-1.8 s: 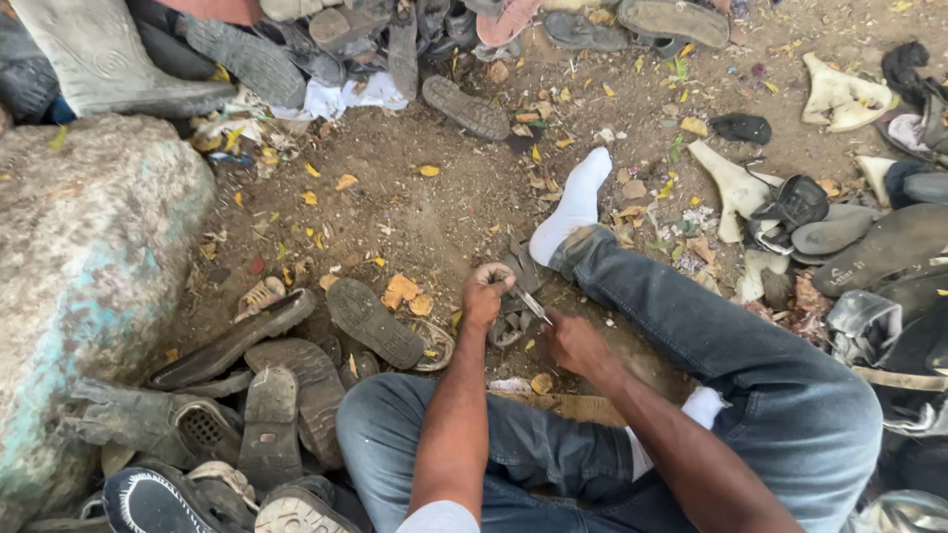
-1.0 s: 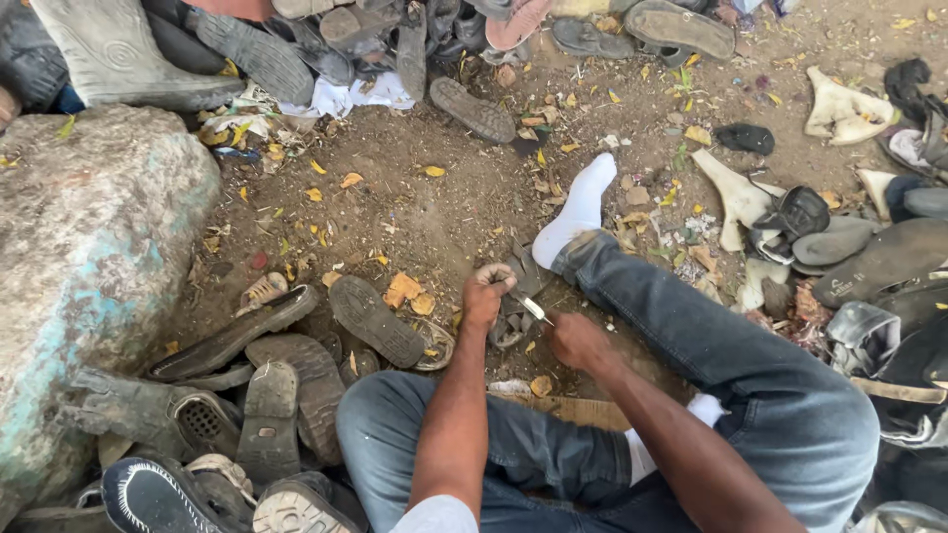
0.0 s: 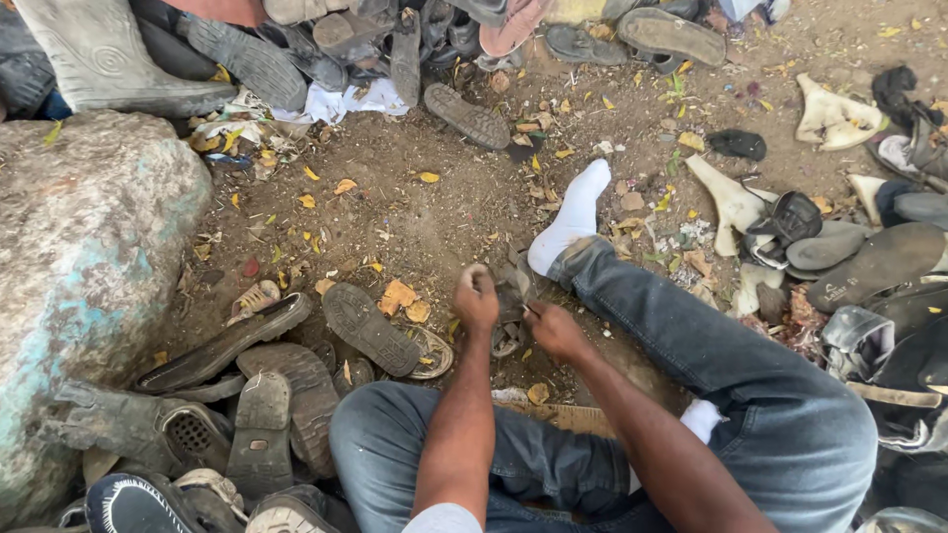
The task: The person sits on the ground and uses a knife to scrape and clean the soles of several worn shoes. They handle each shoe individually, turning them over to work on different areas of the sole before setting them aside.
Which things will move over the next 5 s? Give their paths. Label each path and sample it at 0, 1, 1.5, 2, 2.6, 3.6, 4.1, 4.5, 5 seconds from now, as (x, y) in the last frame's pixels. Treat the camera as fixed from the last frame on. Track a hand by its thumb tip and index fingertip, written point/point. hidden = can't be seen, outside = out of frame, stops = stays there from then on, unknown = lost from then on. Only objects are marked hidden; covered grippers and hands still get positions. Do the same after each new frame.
knife with blue handle: (523, 305) (501, 283) (505, 289) (491, 287) (538, 291) (531, 321) (506, 303) (477, 262) (511, 320)
grey sandal strap piece: (476, 275) (471, 277) (471, 277) (475, 278) (453, 274) hidden hidden hidden hidden
left hand: (482, 263)/(481, 254) (485, 269)/(483, 263) (485, 265)/(484, 263) (482, 261)/(483, 259) (513, 285)/(479, 275) (491, 284)/(469, 273) (501, 288)/(484, 288) (518, 319)/(509, 294) (502, 288)/(474, 287)
right hand: (519, 308)/(518, 301) (515, 296)/(512, 287) (518, 303)/(514, 292) (511, 306)/(512, 304) (540, 307)/(540, 286) (524, 342)/(526, 323) (500, 328)/(514, 306) (482, 294)/(483, 263) (511, 329)/(507, 333)

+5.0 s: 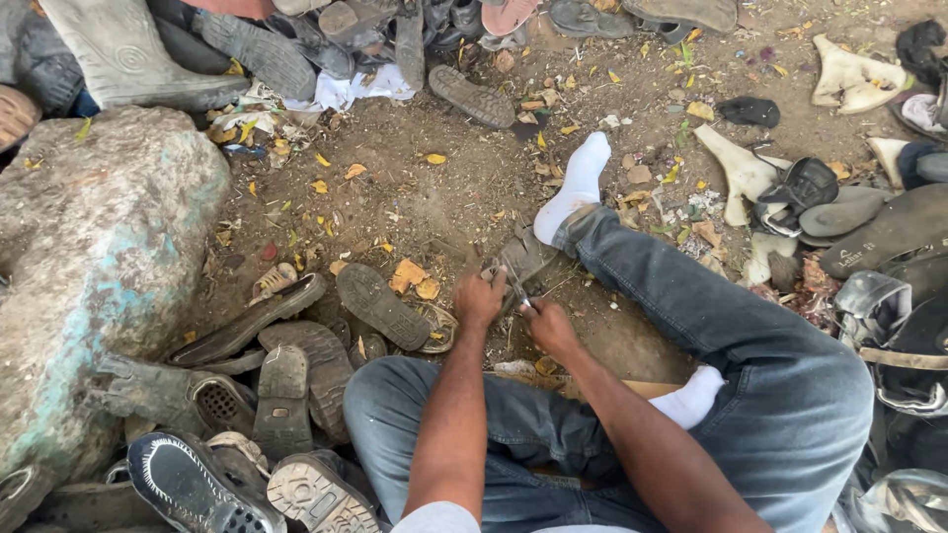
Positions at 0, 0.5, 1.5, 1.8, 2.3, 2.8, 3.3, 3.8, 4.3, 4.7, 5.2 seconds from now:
knife with blue handle: (518, 292) (518, 291) (512, 288) (516, 299) (516, 304) (507, 312) (508, 284) (487, 271) (493, 280) (486, 273) (528, 288)
grey sandal strap piece: hidden hidden (487, 274) (487, 272) (482, 268) (459, 265) (484, 258) (476, 266) (457, 262) (448, 263) (407, 282)
left hand: (509, 260)/(483, 261) (508, 264)/(481, 267) (501, 262)/(486, 272) (502, 261)/(486, 271) (500, 258)/(485, 279) (484, 244)/(474, 271) (478, 253)/(470, 247) (471, 249)/(463, 250) (451, 236)/(423, 252) (445, 242)/(447, 248) (403, 252)/(404, 250)
right hand: (519, 300)/(516, 305) (513, 292)/(518, 302) (514, 305)/(520, 307) (518, 311)/(514, 310) (506, 315)/(510, 322) (499, 320)/(508, 326) (501, 290)/(504, 269) (494, 291)/(492, 271) (492, 297)/(491, 278) (493, 300)/(490, 263) (481, 305)/(478, 271)

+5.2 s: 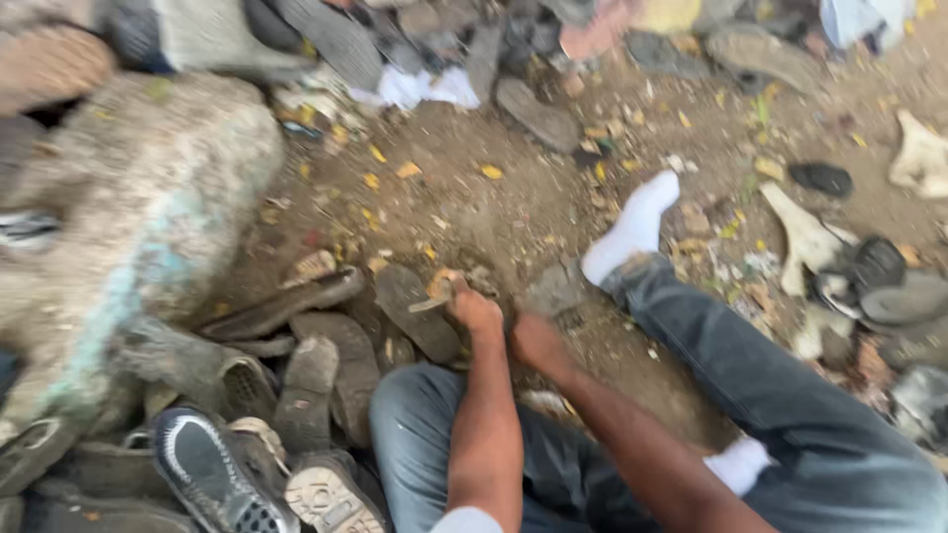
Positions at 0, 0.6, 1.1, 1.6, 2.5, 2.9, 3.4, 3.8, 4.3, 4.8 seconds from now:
knife with blue handle: (566, 320) (624, 353) (593, 344) (602, 336) (603, 330) (597, 340) (666, 293) (666, 256) (711, 301) (623, 196)
grey sandal strap piece: (446, 293) (497, 257) hidden hidden hidden hidden hidden hidden hidden hidden
left hand: (448, 263)/(448, 261) (490, 255)/(480, 250) (857, 482)/(860, 446) (553, 333)/(528, 295) unknown
right hand: (516, 329)/(517, 294) (625, 393)/(629, 360) (595, 372)/(602, 351) (597, 359)/(601, 343) (598, 360)/(606, 336) (593, 367)/(599, 348) (672, 336)/(689, 310) (691, 296)/(684, 256) (753, 338)/(749, 311) (656, 220)/(656, 203)

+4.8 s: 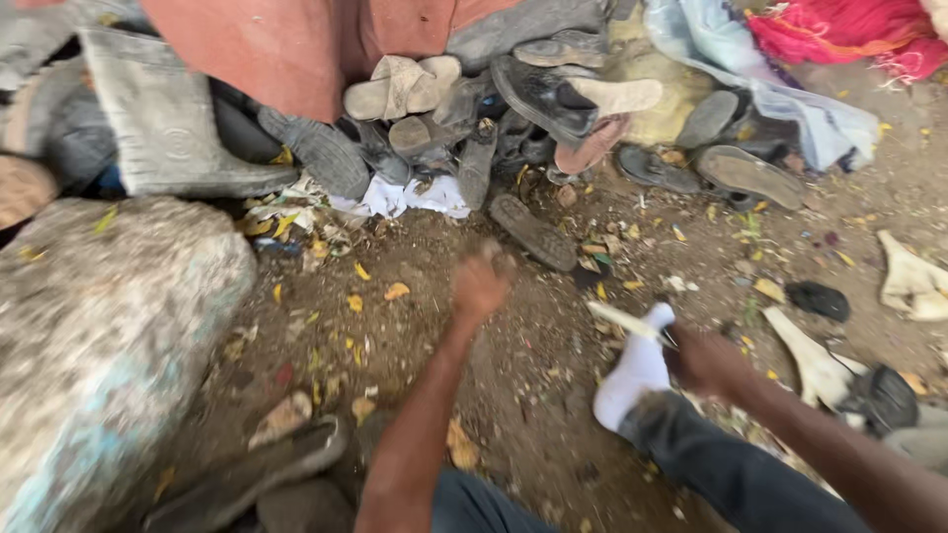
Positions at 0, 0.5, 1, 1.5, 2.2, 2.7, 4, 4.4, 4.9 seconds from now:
knife with blue handle: (631, 323) (528, 244) (603, 359) (515, 154) (632, 328) (627, 316) (622, 310) (612, 301) (611, 297)
brown treaded shoe: (532, 231) (521, 228) (610, 466) stops
dark shoe with brown sole: (425, 133) (432, 146) (535, 440) stops
beige cross-strap sandal: (401, 87) (401, 87) (401, 87) (461, 167) (528, 408) (528, 408) hidden hidden hidden
grey lace-up shoe: hidden hidden (375, 140) (371, 136) (365, 131) (390, 155) (515, 405) stops
dusty black shoe: hidden hidden hidden hidden hidden hidden (419, 247) (357, 273) (374, 243)
dark grey low shoe: hidden hidden hidden hidden (459, 158) (459, 158) (474, 266) (447, 273) (447, 273)
left hand: (506, 263)/(488, 257) (447, 166)/(415, 128) (476, 322)/(472, 296) (474, 162)/(445, 135) (414, 143)/(360, 124) (418, 186)/(401, 182) (465, 310)/(409, 252) (462, 272)/(420, 253) (384, 223)/(370, 223)
right hand: (669, 354)/(666, 332) (534, 275)/(545, 232) (614, 367)/(607, 335) (499, 177)/(513, 174) (647, 354)/(650, 326) (633, 339)/(637, 324) (627, 334)/(627, 320) (622, 322)/(626, 309) (623, 322)/(627, 305)

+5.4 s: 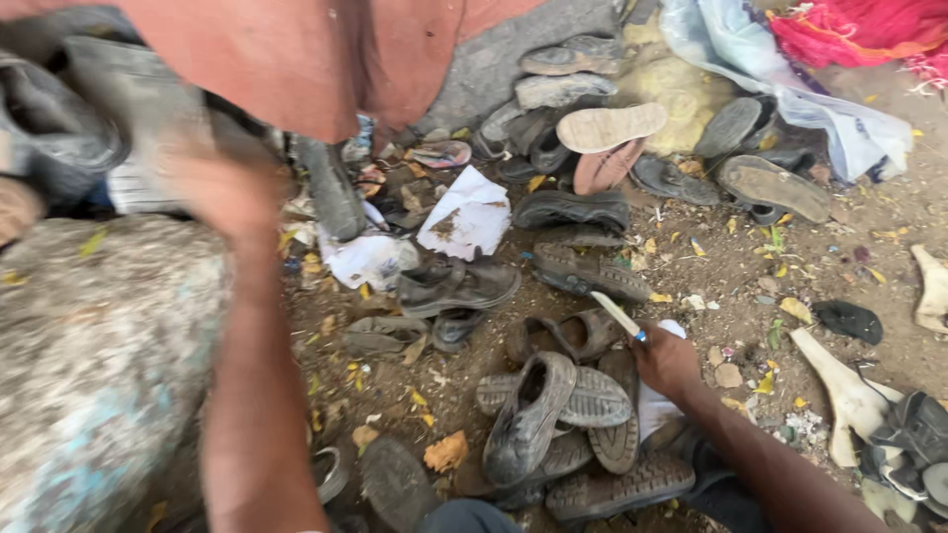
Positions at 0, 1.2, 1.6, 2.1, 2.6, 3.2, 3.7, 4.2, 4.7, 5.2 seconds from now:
knife with blue handle: (619, 317) (685, 336) (666, 284) (584, 207) (600, 346) (636, 408) (625, 452) (669, 458) (656, 466) (714, 480)
pink flip-flop: (607, 164) (607, 164) (607, 164) (635, 191) (651, 428) (641, 470) (634, 416) (600, 450) outside outside
black leather shoe: (572, 212) (571, 278) (587, 369) (587, 369) hidden hidden hidden hidden hidden hidden
left hand: (243, 140)/(180, 130) (520, 331)/(518, 326) (543, 296)/(546, 276) (541, 207)/(540, 204) (510, 319)/(494, 291) (601, 511)/(567, 451) (563, 444)/(577, 394) (567, 473)/(558, 436) outside/(598, 509) (609, 511)/(595, 489)
right hand: (634, 341)/(636, 324) (666, 339)/(665, 323) (654, 302)/(658, 317) (614, 217)/(622, 204) (614, 375)/(624, 370) (628, 444)/(639, 433) (624, 489)/(638, 429) (638, 436)/(626, 417) (675, 497)/(679, 463) outside/(721, 514)

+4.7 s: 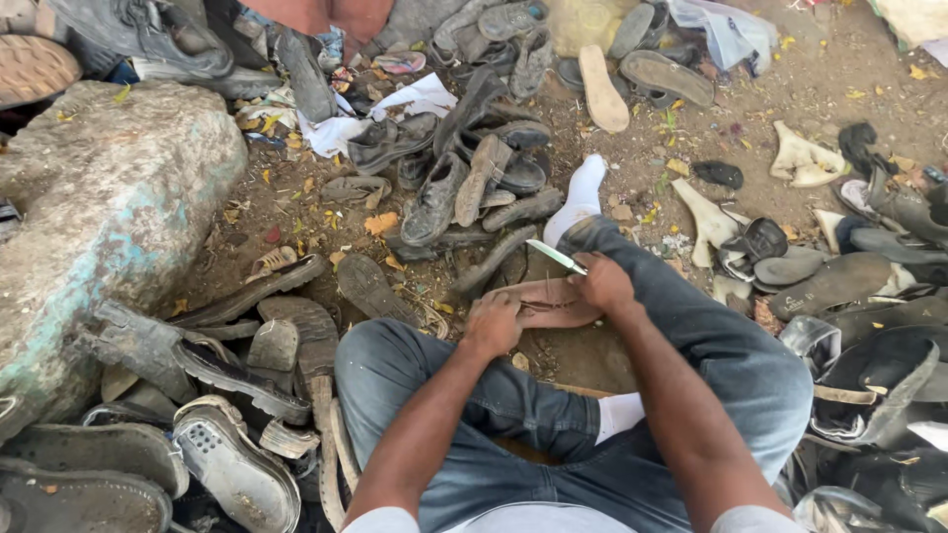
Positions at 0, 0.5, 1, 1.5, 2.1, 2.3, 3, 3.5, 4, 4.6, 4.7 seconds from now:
knife with blue handle: (557, 258) (579, 231) (565, 276) (538, 288) (547, 304) (532, 287) (567, 301) (527, 286) (521, 267) (532, 277) (516, 263)
pink flip-flop: (545, 303) (550, 284) (538, 265) (540, 260) (535, 259) (535, 260) (531, 249) stops
left hand: (521, 320)/(518, 300) (527, 301)/(518, 291) (535, 285)/(531, 278) (533, 299)/(535, 297) (532, 302)/(532, 302) (530, 304)/(532, 305) (520, 277)/(514, 275) (521, 287)/(524, 281) (520, 279)/(522, 275) (511, 269)/(512, 262) (514, 274)/(516, 268)
right hand: (569, 276)/(573, 255) (585, 264)/(587, 259) (569, 294)/(568, 306) (552, 311)/(560, 307) (568, 337)/(571, 329) (556, 331)/(556, 316) (575, 345)/(582, 333) (546, 325)/(549, 321) (539, 296)/(544, 292) (540, 301)/(548, 292) (530, 291)/(532, 280)

